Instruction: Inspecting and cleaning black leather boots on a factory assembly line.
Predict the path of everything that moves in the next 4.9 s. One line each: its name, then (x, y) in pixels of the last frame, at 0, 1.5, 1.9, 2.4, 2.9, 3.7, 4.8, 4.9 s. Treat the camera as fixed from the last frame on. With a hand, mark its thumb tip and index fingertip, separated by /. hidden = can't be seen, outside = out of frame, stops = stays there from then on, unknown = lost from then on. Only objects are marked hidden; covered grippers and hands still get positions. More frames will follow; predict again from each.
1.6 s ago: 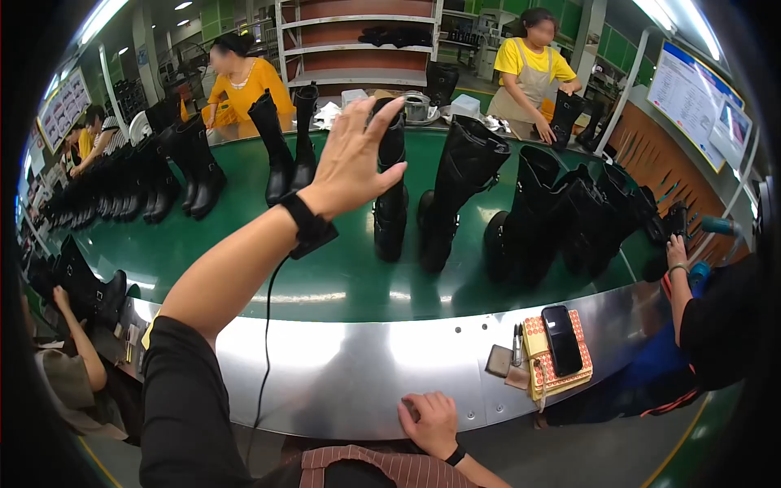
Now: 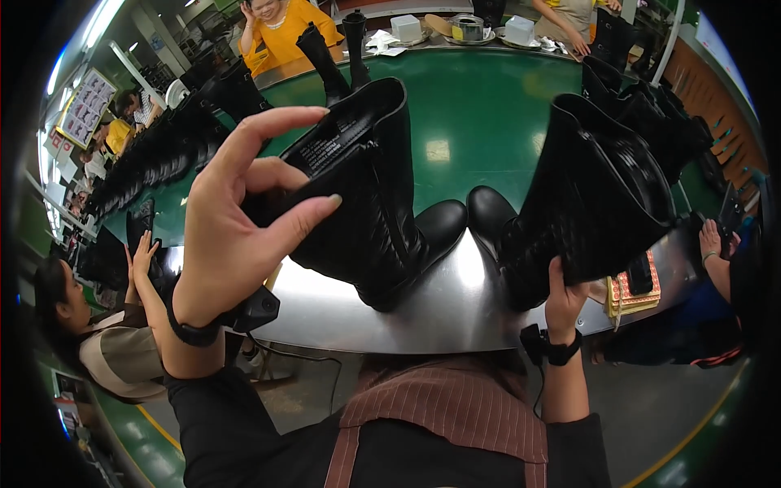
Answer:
black quilted leather boot: (372, 207) (395, 163) (362, 207) (364, 274) (319, 210) stops
black quilted leather boot: (567, 207) (576, 210) (576, 210) (576, 210) (576, 210) (586, 229) (595, 235) (588, 231)
left hand: (330, 200)/(316, 120) (378, 223)/(345, 244) (313, 206)/(303, 190) (262, 413)/(305, 414) (256, 252)/(259, 203) (548, 218)/(527, 215) (538, 271)/(531, 268) (518, 272)/(513, 272)
right hand: (553, 257)/(556, 243) (424, 240)/(444, 244) (423, 284)/(436, 276) (421, 229)/(424, 236) (381, 268)/(379, 231) (581, 286)/(599, 269) (601, 275)/(629, 261) (608, 261)/(636, 246)

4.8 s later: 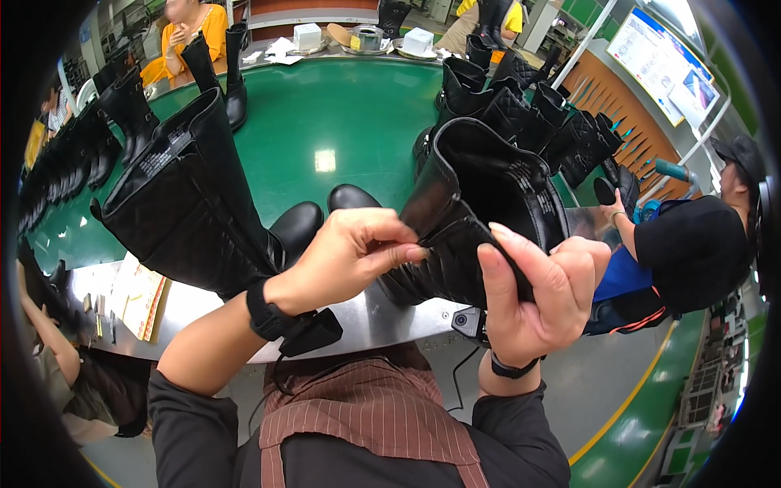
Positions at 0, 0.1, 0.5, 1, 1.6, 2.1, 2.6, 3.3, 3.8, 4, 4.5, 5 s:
black quilted leather boot: (201, 207) (201, 207) (201, 207) (201, 207) (201, 207) (201, 207) (201, 207) (207, 217) (209, 206) (210, 204) (222, 201) (218, 205)
black quilted leather boot: (470, 220) (464, 218) (441, 202) (456, 188) (459, 191) (465, 195) (461, 194) (453, 202) (459, 201) stops
left hand: (413, 257)/(407, 256) (398, 264)/(393, 265) (380, 264)/(377, 268) (387, 262)/(382, 273) (389, 253)/(377, 275) (410, 198)/(378, 232) (399, 177)/(384, 244) (246, 323)/(230, 293) (270, 312)/(262, 284) (274, 316)/(260, 282) (272, 313)/(265, 292) (270, 307)/(262, 286)
right hand: (472, 249)/(498, 231) (478, 236)/(504, 217) (467, 332)/(483, 296) (507, 268)/(568, 212) (395, 290)/(408, 269) (393, 288)/(405, 270) (391, 290)/(403, 271) (408, 294)/(431, 275) (292, 288)/(297, 283) (282, 277)/(290, 284) (268, 193)/(262, 244) (454, 330)/(491, 316)

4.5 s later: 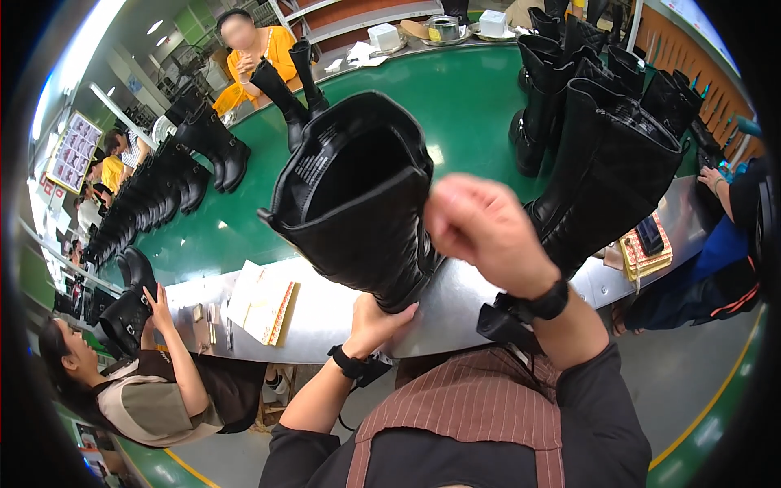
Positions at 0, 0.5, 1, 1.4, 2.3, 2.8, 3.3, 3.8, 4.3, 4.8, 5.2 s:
black quilted leather boot: (364, 201) (350, 206) (339, 216) (350, 238) (354, 259) (308, 279) (272, 295) (580, 259) (386, 144) (388, 155) (388, 167)
black quilted leather boot: (598, 177) (598, 177) (568, 181) (547, 200) (555, 215) (593, 217) (421, 268) (494, 178) (506, 115) (491, 124) (497, 137)
left hand: (415, 308)/(406, 287) (414, 302)/(403, 282) (413, 288)/(404, 266) (362, 269)/(401, 248) (393, 331)/(400, 284) (395, 337)/(390, 299) (448, 304)/(425, 255) (413, 240)/(446, 228) (368, 256)/(402, 233) (372, 264)/(392, 237) (368, 263)/(398, 238)
right hand: (445, 186)/(439, 239) (610, 307)/(636, 293) (520, 267)/(521, 241) (527, 249)/(492, 230) (538, 299)/(508, 258) (537, 300)/(529, 264) (507, 209)/(507, 187) (553, 265)/(519, 248) (548, 232)/(508, 221) (545, 230)/(512, 223) (551, 230)/(519, 223)

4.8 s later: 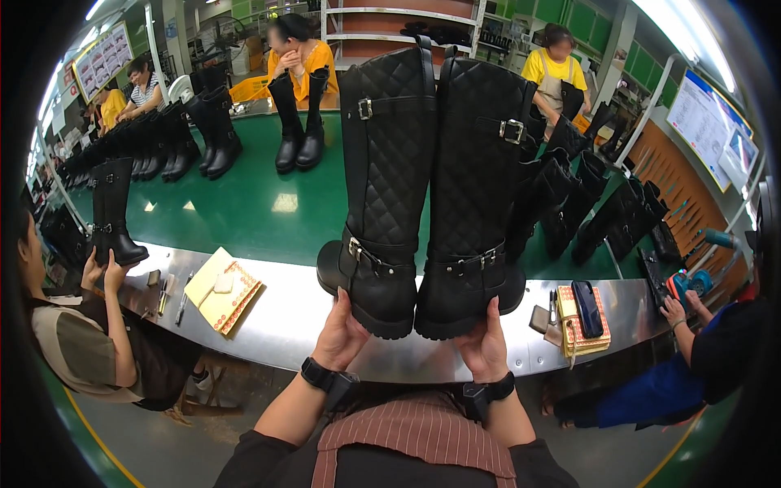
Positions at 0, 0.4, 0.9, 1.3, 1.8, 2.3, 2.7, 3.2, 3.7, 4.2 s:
black quilted leather boot: (382, 201) (380, 219) (375, 218) (376, 206) (383, 198) (441, 239) (488, 268) (465, 217) (518, 224) (421, 243)
black quilted leather boot: (473, 201) (474, 216) (477, 217) (478, 202) (489, 203) (522, 240) (559, 312) (483, 264) (442, 253) (364, 230)
left hand: (341, 288)/(362, 272) (338, 286)/(367, 273) (334, 287)/(361, 271) (337, 295)/(351, 270) (340, 294)/(357, 269) (407, 299)/(423, 282) (411, 333)/(435, 324) (343, 286)/(348, 271) (422, 343)/(436, 313) (420, 308)/(385, 262)
right hand: (495, 298)/(468, 287) (501, 298)/(474, 288) (503, 297)/(476, 287) (500, 301)/(475, 285) (495, 306)/(465, 290) (493, 349)/(479, 284) (502, 333)/(497, 293) (475, 298)/(479, 285) (456, 331)/(487, 287) (397, 384)/(422, 325)

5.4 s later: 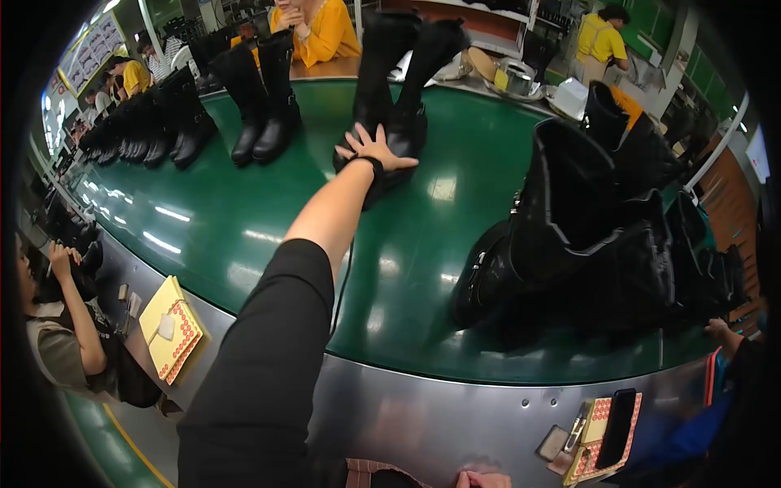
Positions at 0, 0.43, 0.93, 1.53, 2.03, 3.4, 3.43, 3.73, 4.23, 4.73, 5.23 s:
black leather boot: (278, 98) (278, 98) (278, 98) (278, 98) (278, 98) (278, 98) (278, 98) (278, 98) (278, 98) (260, 115) (249, 345)
black quilted leather boot: (417, 98) (408, 95) (407, 95) (386, 120) stops
black quilted leather boot: (376, 91) (365, 89) (363, 94) (363, 103) (359, 114) (322, 135) stops
left hand: (415, 149)/(378, 114) (397, 180)/(379, 136) (398, 174)/(405, 146) (355, 152)/(341, 135) (351, 136)/(328, 140) (269, 154)/(251, 137) (270, 153)/(253, 137) (255, 142)/(252, 143) (259, 143)/(251, 141) (267, 165)/(253, 145) (246, 337)/(232, 301)
right hand: (471, 474)/(476, 475) (467, 472)/(471, 474) (471, 473)/(473, 474) (471, 476)/(476, 477) (474, 477)/(478, 479) (489, 477)/(493, 485) (489, 477)/(494, 486) (494, 478)/(497, 487) (495, 479)/outside (488, 477)/(490, 486) (465, 464)/(472, 472)

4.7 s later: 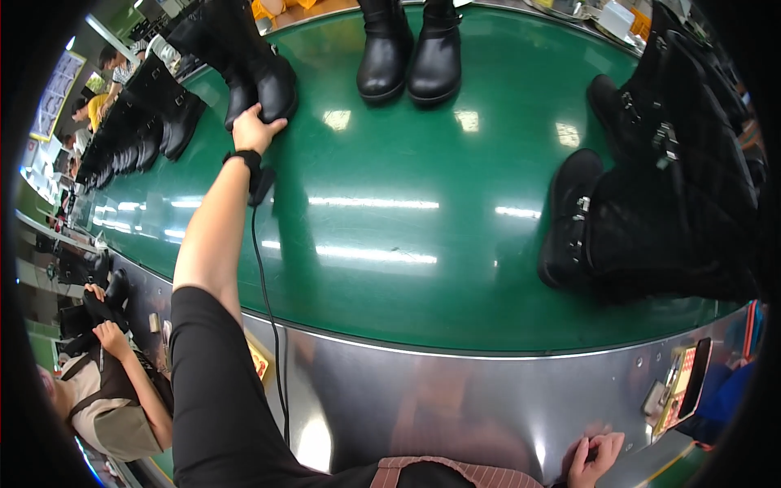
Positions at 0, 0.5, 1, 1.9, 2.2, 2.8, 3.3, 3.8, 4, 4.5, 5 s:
black leather boot: (261, 61) (355, 341) outside outside outside outside hidden hidden hidden hidden outside
square rubber cleaning pad: (647, 399) (647, 399) (647, 381) outside outside outside outside outside outside outside outside
left hand: (283, 122)/(259, 103) (325, 361)/(295, 326) (398, 442)/(390, 424) (402, 448)/(392, 453) outside outside outside outside outside outside outside
right hand: (588, 439)/(590, 447) (570, 430)/(576, 436) (639, 384)/(655, 380) outside/(520, 479) outside outside outside outside outside outside/(483, 487) outside/(490, 486)

